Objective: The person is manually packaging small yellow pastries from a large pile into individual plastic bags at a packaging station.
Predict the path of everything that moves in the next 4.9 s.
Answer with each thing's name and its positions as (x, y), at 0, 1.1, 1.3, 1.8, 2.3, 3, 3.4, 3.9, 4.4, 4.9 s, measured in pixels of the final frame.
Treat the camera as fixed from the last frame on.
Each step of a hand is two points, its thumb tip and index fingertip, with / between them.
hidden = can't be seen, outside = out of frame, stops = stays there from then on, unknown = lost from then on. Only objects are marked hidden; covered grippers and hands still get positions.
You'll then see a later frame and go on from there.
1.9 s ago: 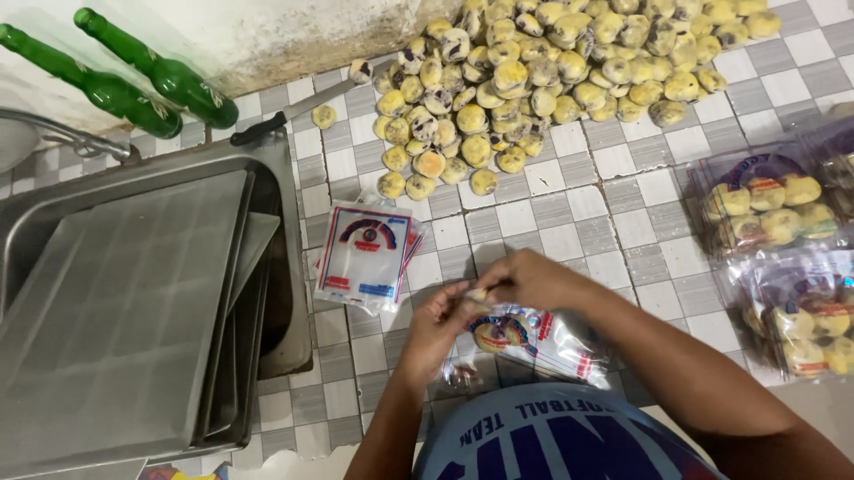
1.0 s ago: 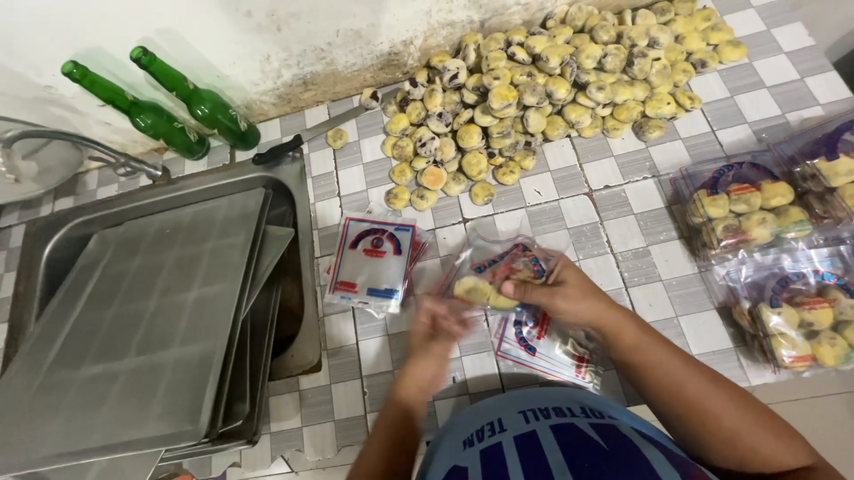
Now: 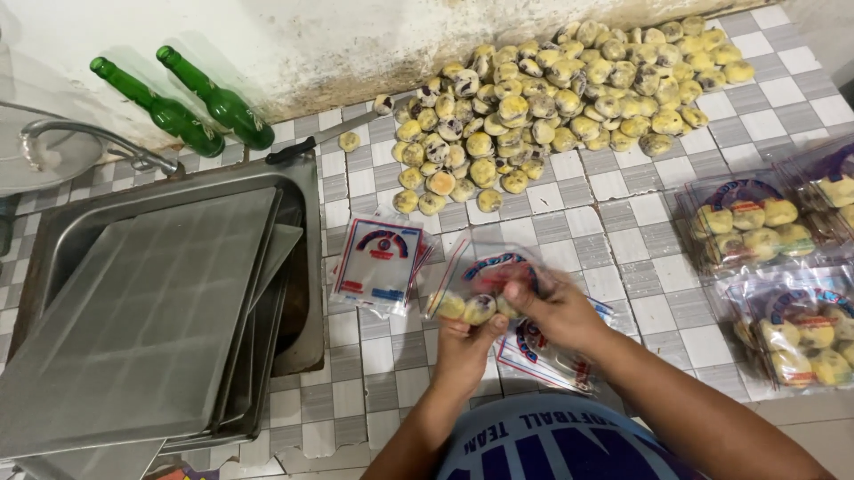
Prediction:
printed clear plastic bag: (483, 284) (497, 342) (496, 343) (503, 305) (501, 288) (508, 302) (515, 311) (509, 316) (495, 319) (495, 323)
small yellow pastry: (488, 200) (488, 200) (488, 200) (488, 200) (488, 200) (488, 200) (486, 200) (506, 261) hidden hidden
left hand: (513, 309)/(506, 297) (492, 348)/(489, 341) (493, 351)/(493, 337) (489, 303)/(496, 307) (508, 310)/(495, 298) (490, 291)/(491, 292) (489, 297)/(495, 295) (492, 298)/(490, 299) (472, 281)/(493, 286) (466, 283)/(484, 286)
right hand: (491, 282)/(486, 289) (532, 364)/(501, 353) (537, 353)/(503, 335) (534, 311)/(522, 300) (516, 297)/(518, 303) (514, 251)/(518, 241) (484, 206)/(491, 192) (510, 263)/(500, 250) (493, 259)/(494, 263) (482, 196)/(477, 184)

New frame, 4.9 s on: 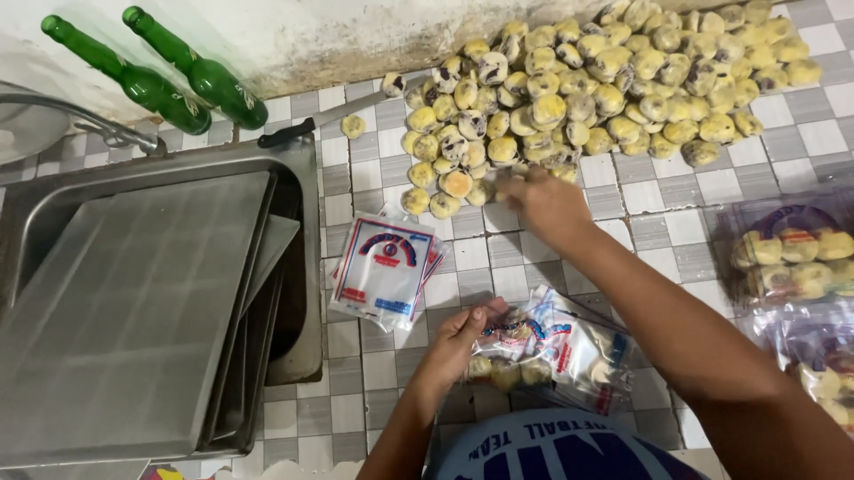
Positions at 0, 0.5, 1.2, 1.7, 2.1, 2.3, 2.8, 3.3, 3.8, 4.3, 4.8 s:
printed clear plastic bag: (511, 349) (511, 355) (518, 373) (515, 358) (516, 366) (517, 364) (516, 361) (521, 381) (513, 386) (516, 396) (517, 381)
small yellow pastry: (504, 184) (500, 304) (508, 361) hidden hidden hidden hidden hidden hidden hidden hidden
small yellow pastry: (540, 191) (540, 191) (540, 191) (540, 191) (527, 199) (543, 237) (515, 332) (489, 378) hidden hidden hidden
left hand: (482, 304)/(500, 304) (483, 308)/(502, 308) (493, 348)/(499, 336) (490, 338)/(484, 318) (487, 369)/(489, 318) (487, 363)/(488, 310) (490, 367)/(481, 310) (505, 374)/(486, 307) (495, 373)/(504, 327) (486, 379)/(475, 374) (495, 358)/(486, 352)
right hand: (506, 205)/(500, 191) (512, 309)/(493, 288) (523, 356)/(522, 346) (523, 255)/(518, 246) (539, 211)/(537, 199) (541, 238)/(542, 214) (523, 325)/(516, 307) (489, 353)/(487, 344) (499, 401)/(503, 366) (503, 376)/(512, 368) (516, 347)/(517, 328)

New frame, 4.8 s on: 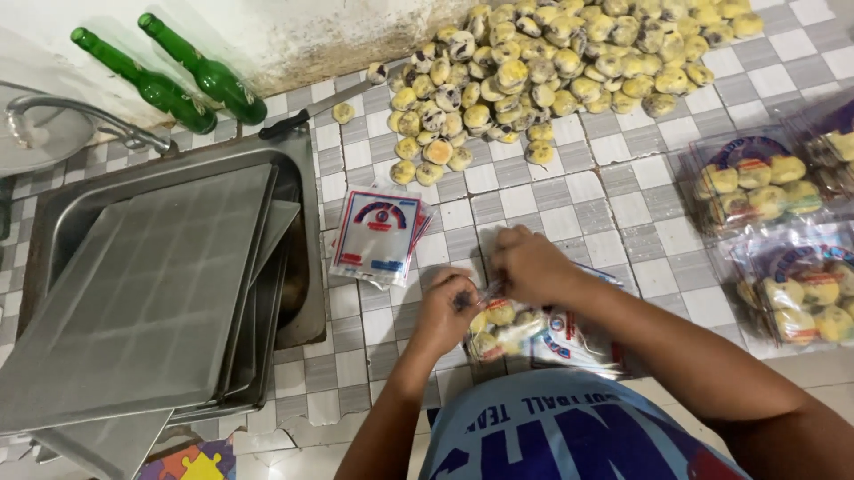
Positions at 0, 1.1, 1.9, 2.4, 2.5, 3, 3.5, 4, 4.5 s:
printed clear plastic bag: (504, 325) (494, 291) (495, 293) (490, 289) (490, 293) (551, 298) (794, 288) (813, 265) (819, 274)
left hand: (483, 306)/(474, 300) (495, 291)/(487, 289) (474, 275)/(476, 275) (491, 339)/(493, 327) (495, 335)/(490, 326) (514, 262)/(523, 263) (785, 247)/(780, 249) (750, 245)/(751, 225) (494, 355)/(485, 333)
right hand: (502, 295)/(502, 278) (496, 259)/(484, 258) (500, 251)/(496, 266) (528, 343)/(503, 314) (525, 339)/(503, 311) (613, 280)/(585, 263) outside (787, 307)/(802, 255) (788, 274)/(802, 247)

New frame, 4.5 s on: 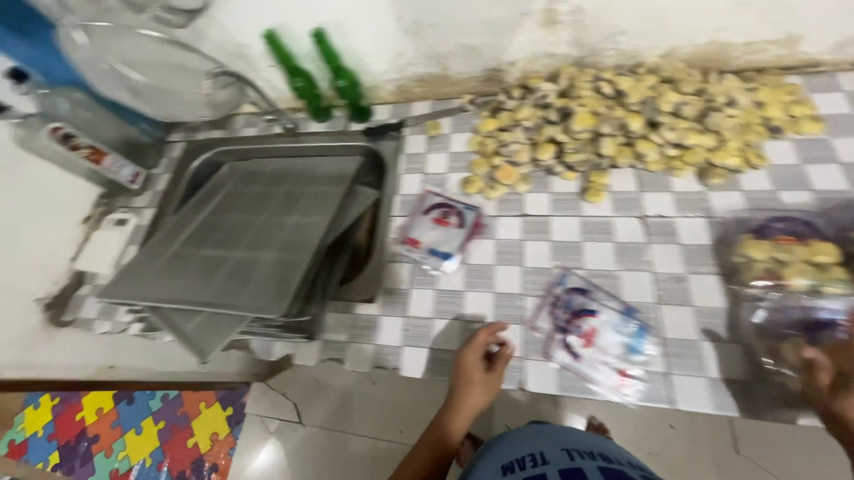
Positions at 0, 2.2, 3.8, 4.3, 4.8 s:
left hand: (508, 349)/(505, 330) (342, 5)/(357, 15) outside outside outside/(604, 479)
right hand: (802, 358)/(817, 333) (487, 444)/(528, 428) unknown

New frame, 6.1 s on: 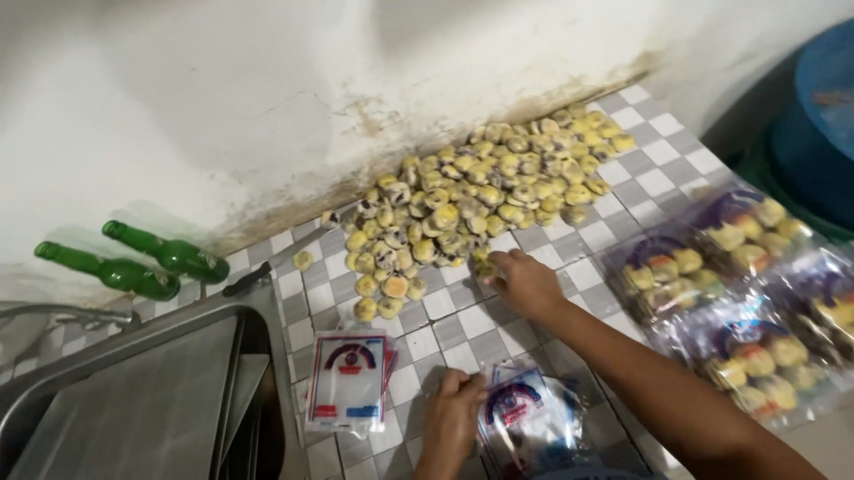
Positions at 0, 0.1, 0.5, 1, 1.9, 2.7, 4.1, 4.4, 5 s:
printed clear plastic bag: (523, 420) (516, 411) (517, 415) (513, 416) (509, 439) (503, 422) (488, 436) (463, 399) (477, 411)
small yellow pastry: (487, 271) (476, 276) (507, 283) (522, 303) (498, 402) (502, 417) hidden hidden hidden
small yellow pastry: (480, 253) (480, 253) (480, 253) (480, 253) (480, 253) (483, 350) hidden hidden hidden
left hand: (479, 396)/(485, 383) (476, 397)/(480, 375) (490, 397)/(467, 373) (474, 397)/(473, 368) (474, 395)/(482, 385) (461, 391)/(475, 378) (439, 396)/(459, 384) (388, 381)/(416, 362) (455, 402)/(461, 397)
right hand: (487, 280)/(491, 259) (474, 288)/(474, 268) (508, 286)/(508, 288) (520, 315)/(531, 302) (507, 398)/(497, 406) (492, 349)/(486, 352) (460, 404)/(459, 390) (486, 431)/(475, 402) (495, 415)/(489, 388)

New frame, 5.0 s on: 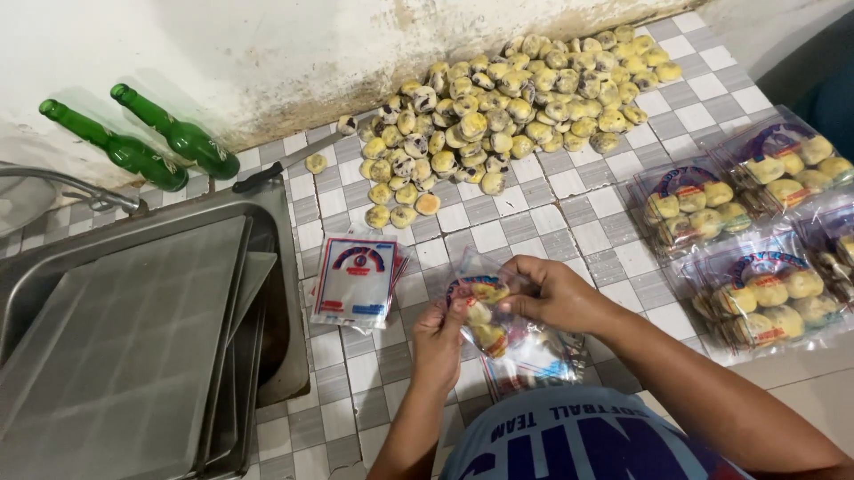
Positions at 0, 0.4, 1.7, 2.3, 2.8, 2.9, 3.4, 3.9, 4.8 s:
printed clear plastic bag: (483, 309) (493, 315) (494, 304) (488, 297) (495, 295) (496, 294) (497, 304) (499, 305) (502, 327)
small yellow pastry: (492, 183) (492, 183) (492, 183) (492, 183) (492, 183) (492, 183) (492, 183) (487, 236) hidden
orange-topped yellow pastry: (427, 204) (427, 204) (427, 204) (427, 204) (427, 204) (427, 204) (427, 204) (427, 204) (472, 214)
left hand: (462, 300)/(468, 297) (486, 305)/(466, 302) (483, 288)/(480, 290) (495, 304)/(479, 288) (485, 294)/(475, 293) (484, 290)/(477, 294) (472, 292)/(476, 297) (478, 296)/(477, 301) (475, 301)/(485, 293)
right hand: (501, 314)/(498, 290) (492, 327)/(481, 299) (497, 298)/(491, 295) (504, 320)/(497, 298) (508, 301)/(502, 304) (515, 302)/(504, 305) (507, 246)/(495, 229) (495, 242)/(490, 234) (471, 219)/(463, 214)

